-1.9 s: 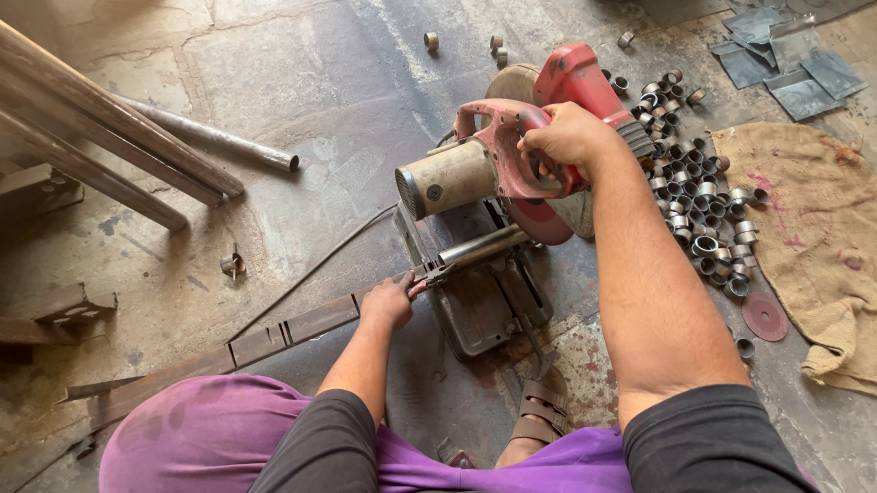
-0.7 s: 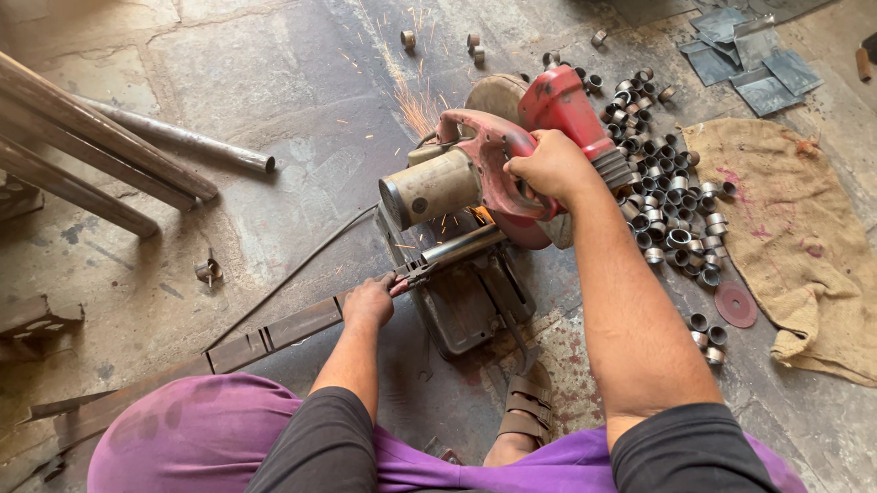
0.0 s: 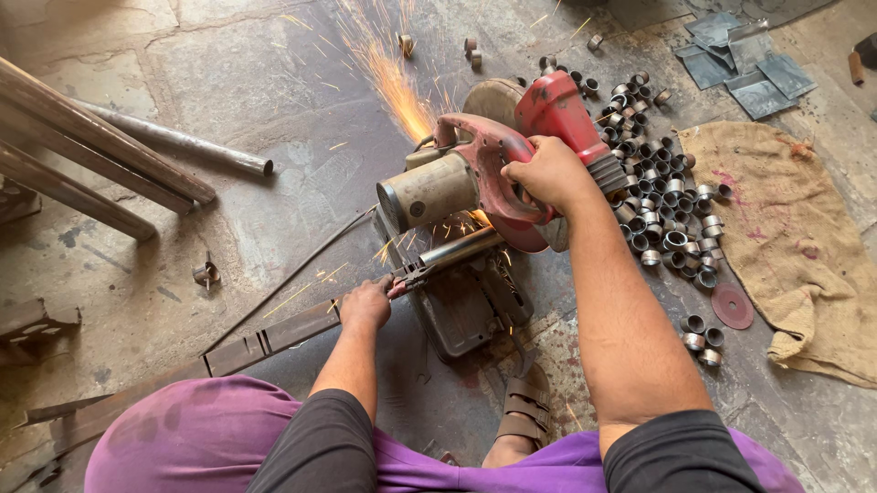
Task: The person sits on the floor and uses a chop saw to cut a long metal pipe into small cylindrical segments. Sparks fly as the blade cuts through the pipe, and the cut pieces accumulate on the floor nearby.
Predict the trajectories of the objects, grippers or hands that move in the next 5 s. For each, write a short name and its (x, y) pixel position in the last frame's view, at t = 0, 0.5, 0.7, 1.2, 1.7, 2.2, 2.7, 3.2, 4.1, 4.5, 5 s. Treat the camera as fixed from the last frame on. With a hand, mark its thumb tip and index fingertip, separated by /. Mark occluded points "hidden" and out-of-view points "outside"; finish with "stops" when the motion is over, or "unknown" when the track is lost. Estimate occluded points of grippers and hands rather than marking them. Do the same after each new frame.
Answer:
red chop saw: (488, 178) (490, 179) (490, 180) (492, 181) (492, 182) (493, 182) (494, 185) (494, 189) (497, 193) stops
left hand: (379, 291)/(390, 273) (384, 289)/(393, 274) (383, 289)/(394, 273) (389, 288)/(393, 273) (399, 285)/(391, 276) (387, 287)/(393, 271) (389, 285)/(394, 274) (406, 281)/(394, 273) stops
right hand: (508, 173)/(513, 166) (511, 174)/(516, 167) (510, 175)/(516, 167) (509, 176)/(516, 168) (511, 179)/(519, 173) (512, 181)/(519, 174) (513, 184)/(517, 173) (515, 193)/(521, 175) (518, 204)/(525, 183) (519, 209)/(527, 185) (519, 214)/(529, 191)

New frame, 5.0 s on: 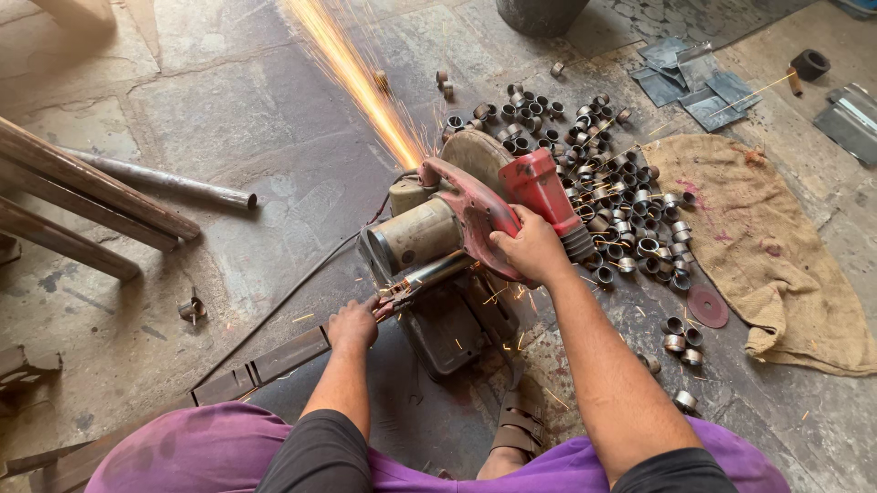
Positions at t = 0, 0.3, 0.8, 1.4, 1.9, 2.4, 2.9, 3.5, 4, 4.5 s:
red chop saw: (471, 220) (472, 221) (473, 222) (479, 226) (480, 228) (478, 227) (481, 237) (462, 181) (453, 191) (461, 203)
right hand: (493, 237)/(500, 213) (492, 239)/(501, 215) (494, 242)/(503, 219) (502, 249)/(511, 223) (502, 252)/(512, 227) (500, 250)/(510, 227) (502, 264)/(513, 234) (459, 156)/(469, 152) (454, 170)/(465, 165) (465, 194)/(468, 190)

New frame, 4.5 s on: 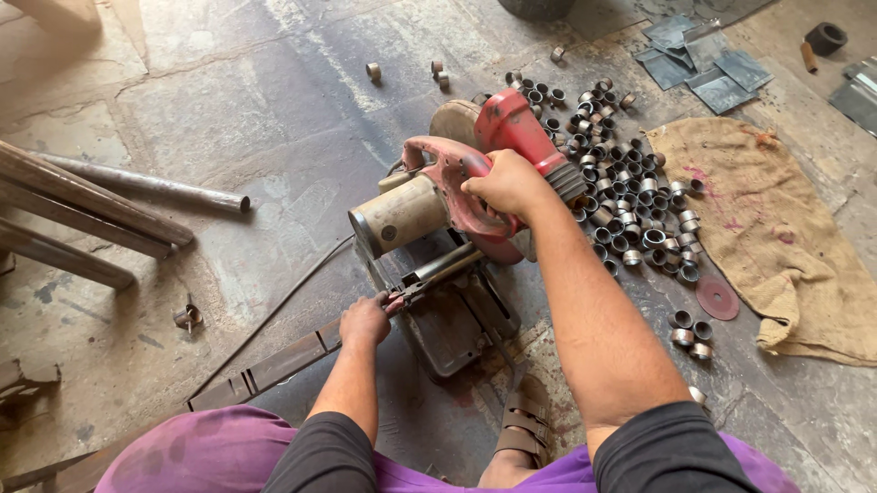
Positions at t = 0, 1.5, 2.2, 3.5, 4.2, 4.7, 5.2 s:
right hand: (464, 190)/(467, 186) (470, 192)/(478, 177) (472, 194)/(479, 181) (476, 204)/(486, 193) (482, 215)/(492, 193) (484, 220)/(493, 198) (488, 226)/(498, 205)

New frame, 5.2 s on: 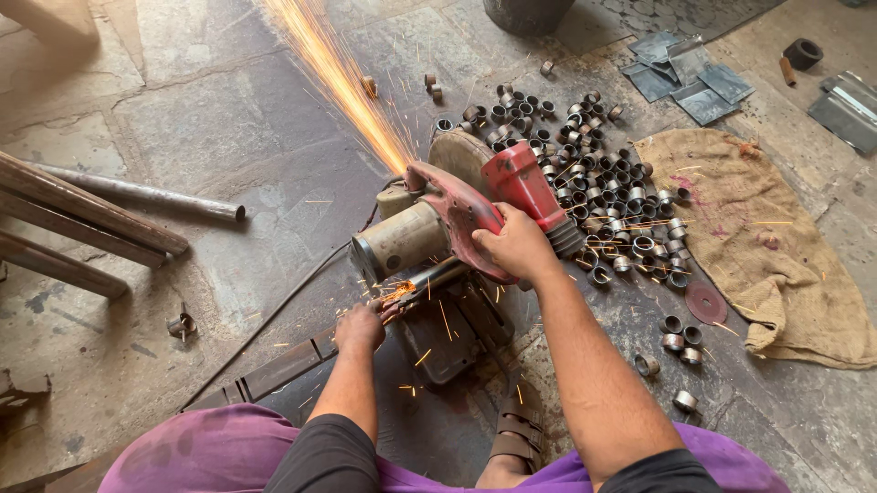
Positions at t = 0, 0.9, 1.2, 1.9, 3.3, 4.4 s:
red chop saw: (459, 222) (460, 225) (461, 226) (461, 228) (469, 233) (437, 206)
right hand: (476, 237)/(486, 215) (480, 247)/(488, 223) (481, 249)/(489, 226) (480, 252)/(490, 229) (493, 264)/(503, 241) (441, 189)/(442, 186)

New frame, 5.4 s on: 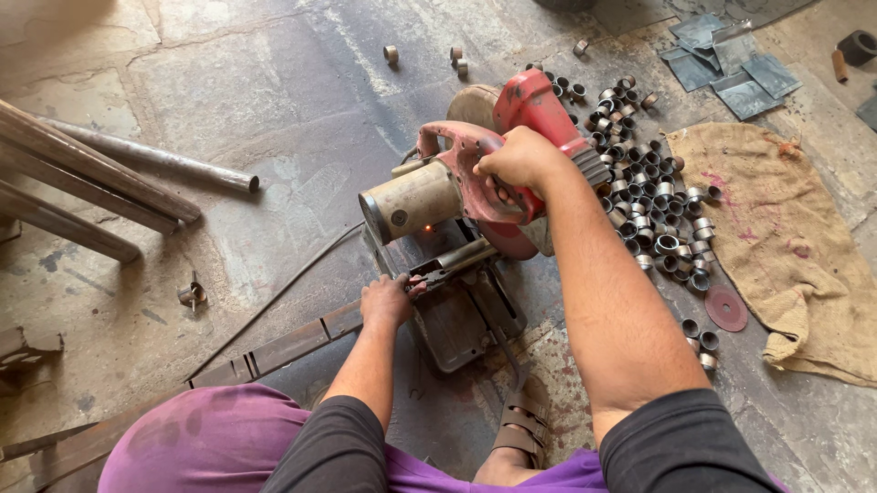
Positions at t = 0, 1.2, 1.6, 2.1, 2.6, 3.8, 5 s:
red chop saw: (471, 183) (475, 192) (475, 192) (476, 193) (477, 195) (479, 196) (480, 202)
right hand: (480, 173)/(487, 178) (485, 186)/(495, 191) (487, 187)/(496, 189) (488, 190)/(498, 190) (490, 193)/(500, 190) (493, 199)/(502, 193) (498, 211)/(508, 204)

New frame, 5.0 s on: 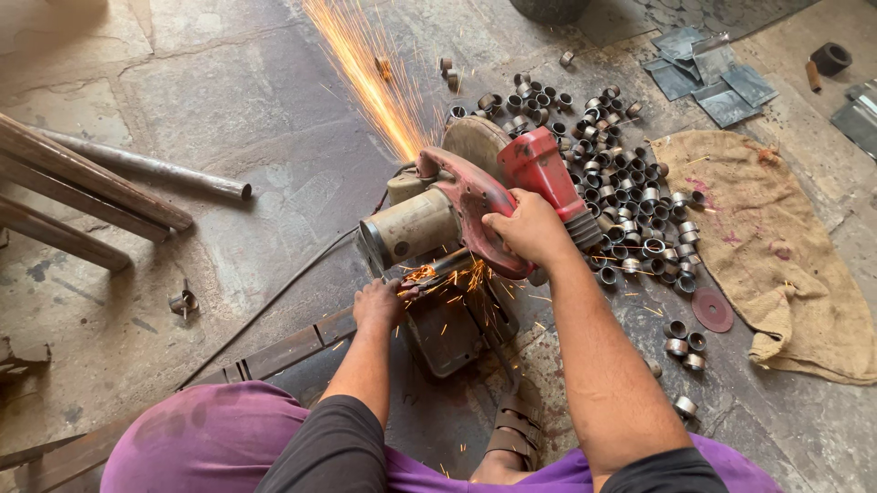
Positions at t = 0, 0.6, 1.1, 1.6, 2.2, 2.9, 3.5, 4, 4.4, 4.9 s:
red chop saw: (467, 211) (467, 214) (469, 218) (471, 220) (472, 220) (482, 233) (455, 189) stops
left hand: (418, 293)/(398, 289) (412, 296)/(399, 284) (404, 298)/(401, 282) (411, 297)/(400, 278) (412, 295)/(402, 275) (414, 292)/(386, 283) (411, 303)/(401, 302) (393, 309)/(396, 302) (404, 301)/(385, 278) (404, 308)/(396, 308)
right hand: (486, 220)/(496, 212) (488, 228)/(499, 215) (491, 237)/(503, 218) (493, 244)/(503, 227) (493, 245)/(505, 228) (502, 265)/(514, 243) (455, 163)/(471, 158) (454, 165)/(466, 165) stops

